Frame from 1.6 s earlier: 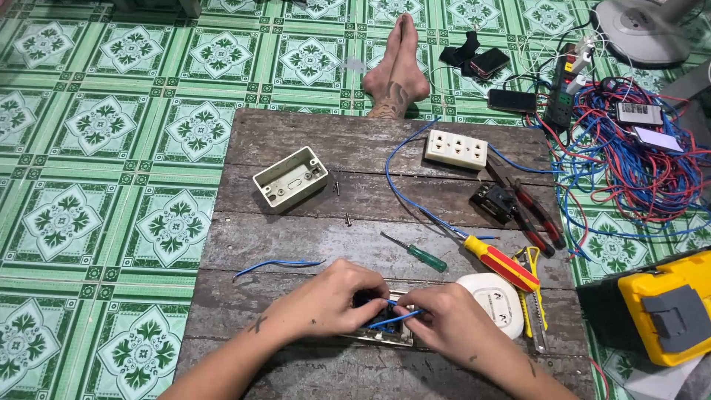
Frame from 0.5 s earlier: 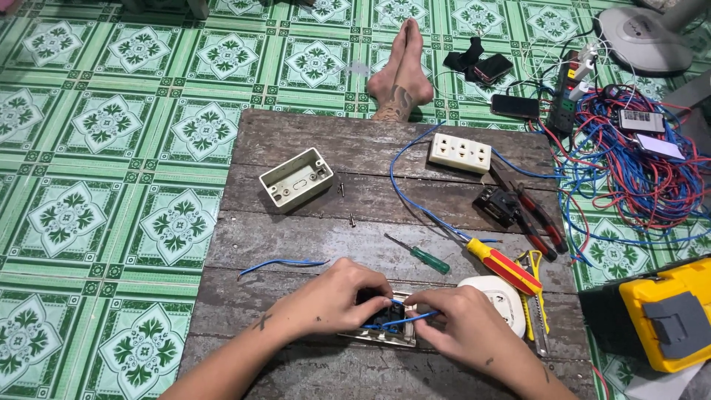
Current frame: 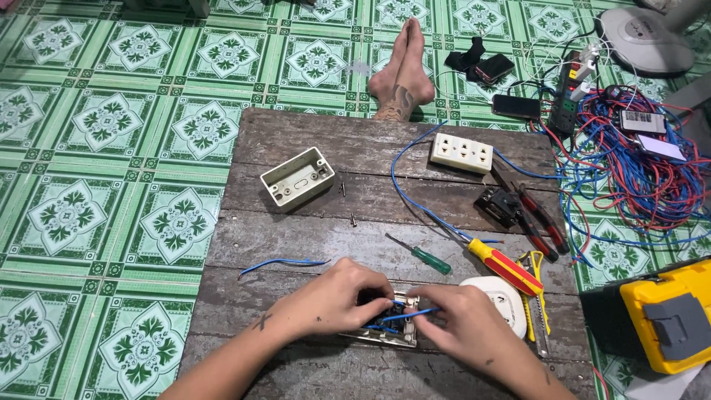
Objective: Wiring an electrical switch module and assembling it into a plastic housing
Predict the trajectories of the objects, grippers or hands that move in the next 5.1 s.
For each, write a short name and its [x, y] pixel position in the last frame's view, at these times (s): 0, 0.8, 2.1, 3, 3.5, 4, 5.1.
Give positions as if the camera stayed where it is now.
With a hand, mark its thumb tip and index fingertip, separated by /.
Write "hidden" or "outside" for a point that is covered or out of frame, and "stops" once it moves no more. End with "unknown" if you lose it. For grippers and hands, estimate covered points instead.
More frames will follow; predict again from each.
black switch module with cream faceplate: [388, 321] [391, 331] [374, 315] [377, 341] [383, 338] [388, 327] [393, 325]
short blue wire: [411, 314] [452, 265] [415, 309] [420, 313] [399, 337] [386, 336] [386, 337]
left hand: [381, 303]/[386, 303] [380, 318]/[403, 317] [358, 351]/[360, 330] [367, 344]/[372, 331] [367, 315]/[377, 299] [365, 343]/[367, 320] [370, 344]/[369, 331]
right hand: [424, 322]/[412, 298] [451, 279]/[443, 264] [397, 335]/[381, 322] [393, 356]/[382, 331] [404, 350]/[396, 334] [402, 340]/[395, 316] [393, 343]/[392, 322]

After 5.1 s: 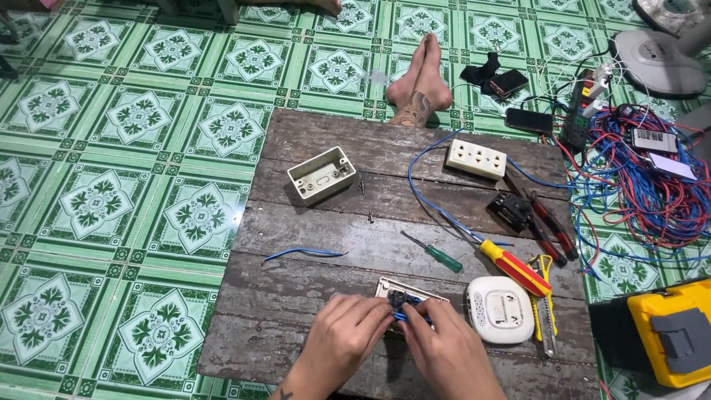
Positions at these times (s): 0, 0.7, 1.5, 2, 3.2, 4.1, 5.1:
left hand: [388, 320]/[388, 308] [386, 319]/[387, 310] [388, 321]/[386, 327] [385, 320]/[395, 305] [392, 323]/[392, 323] [382, 321]/[392, 311] [387, 329]/[394, 309]

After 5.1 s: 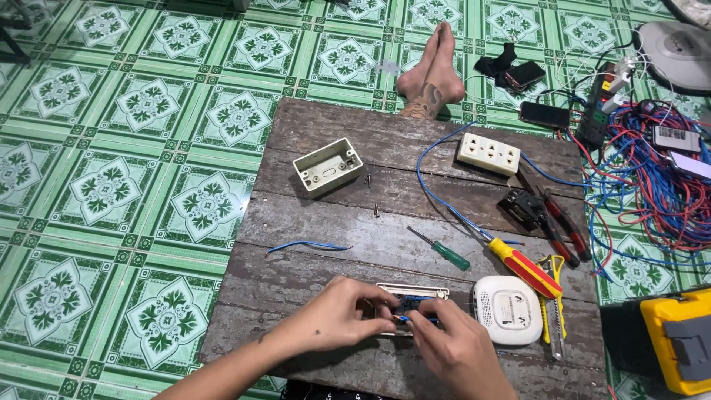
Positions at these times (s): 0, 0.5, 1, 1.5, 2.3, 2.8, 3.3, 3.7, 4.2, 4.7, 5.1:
short blue wire: [416, 320] [415, 320] [415, 320] [416, 321] [415, 323] [416, 323] [414, 323] [410, 323] [409, 322] [445, 327] [457, 327]
left hand: [390, 329]/[398, 308] [387, 311]/[388, 308] [385, 315]/[388, 312] [389, 317]/[390, 329] [382, 317]/[383, 314] [382, 315]/[387, 309] [386, 324]/[392, 321] [376, 316]/[383, 300] [382, 336]/[387, 285] [386, 339]/[388, 286] [391, 348]/[391, 288]
right hand: [416, 329]/[412, 315] [416, 328]/[410, 317] [415, 328]/[410, 317] [413, 332]/[407, 317] [416, 331]/[410, 319] [415, 333]/[409, 322] [411, 334]/[406, 321] [414, 333]/[404, 312] [416, 334]/[409, 319] [429, 340]/[421, 323] [429, 341]/[422, 324]

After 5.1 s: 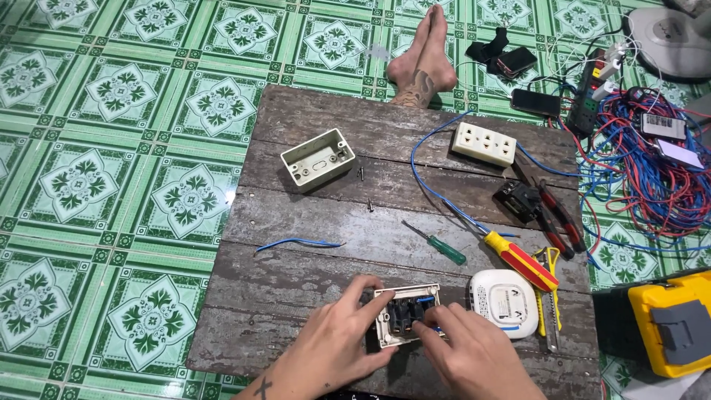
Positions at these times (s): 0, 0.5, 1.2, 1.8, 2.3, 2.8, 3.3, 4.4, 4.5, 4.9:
black switch module with cream faceplate: [408, 314] [412, 314] [416, 310] [423, 303] [423, 302] [422, 300] [421, 296] [423, 298] [423, 298] [429, 304]
short blue wire: [455, 328] [492, 324] [490, 322] [484, 318] [490, 316] [474, 308] [449, 316] [448, 308] [449, 308] [454, 272]
left hand: [389, 352]/[388, 290] [396, 352]/[393, 294] [401, 343]/[396, 292] [412, 345]/[400, 281] [409, 346]/[414, 289] [409, 344]/[412, 287] [420, 339]/[407, 292] [413, 327]/[433, 284] [414, 324]/[436, 284] [415, 314]/[437, 275]
right hand: [427, 342]/[420, 325] [434, 345]/[425, 325] [430, 346]/[420, 325] [432, 341]/[428, 320] [437, 344]/[429, 323] [440, 337]/[423, 306] [461, 333]/[453, 313] [463, 334]/[453, 312] [462, 334]/[452, 312] [500, 317]/[504, 313]

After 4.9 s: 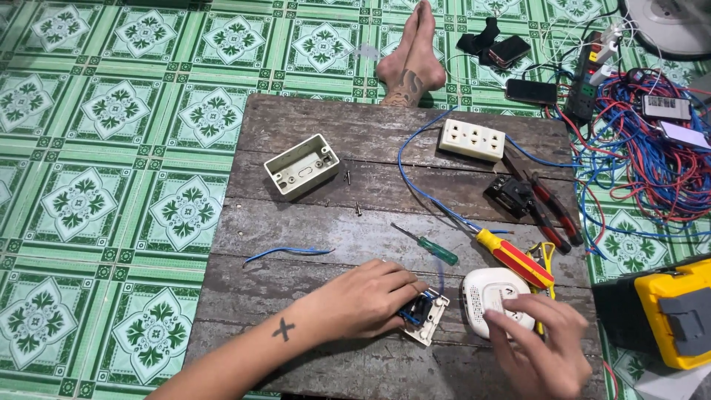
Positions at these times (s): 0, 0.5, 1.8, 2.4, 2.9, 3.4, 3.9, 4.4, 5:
black switch module with cream faceplate: [416, 310] [418, 313] [416, 316] [420, 322] [422, 321] [423, 322] [413, 320] [408, 313] [410, 311]
short blue wire: [440, 277] [425, 272] [401, 276] [375, 301] [361, 314] [362, 327] [348, 325] [350, 317] [351, 310]
left hand: [402, 321]/[422, 280] [403, 325]/[425, 282] [407, 334]/[416, 296] [412, 340]/[423, 303] [411, 341]/[417, 305] [409, 342]/[417, 309] [400, 339]/[405, 305] [398, 335]/[403, 298] [400, 329]/[402, 294]
right hand: [491, 320]/[492, 316] [439, 316]/[440, 301] [451, 329]/[454, 315] [447, 339]/[443, 320] [447, 330]/[445, 315] [440, 328]/[438, 316] [432, 328]/[428, 310] [433, 325]/[432, 313] [428, 324]/[424, 307]

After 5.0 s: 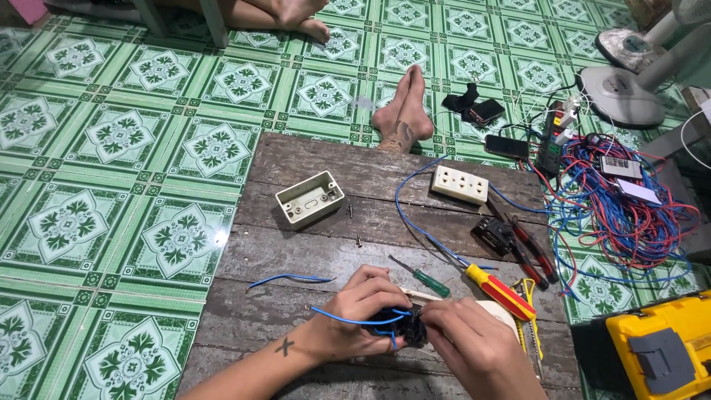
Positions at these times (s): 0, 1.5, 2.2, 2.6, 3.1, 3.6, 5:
short blue wire: [360, 322] [345, 291] [359, 294] [358, 295] [360, 294] [361, 290] [361, 288]
small green-handled screwdriver: [423, 278] [427, 270] [479, 302] [465, 301] stops
left hand: [403, 341]/[406, 308] [402, 338]/[396, 297] [409, 343]/[407, 303] stops
right hand: [428, 336]/[425, 319] [440, 284]/[436, 268] [508, 302]/[508, 293] [492, 301]/[495, 292] [485, 313]/[490, 289] [475, 317]/[484, 295] [479, 323]/[492, 283]

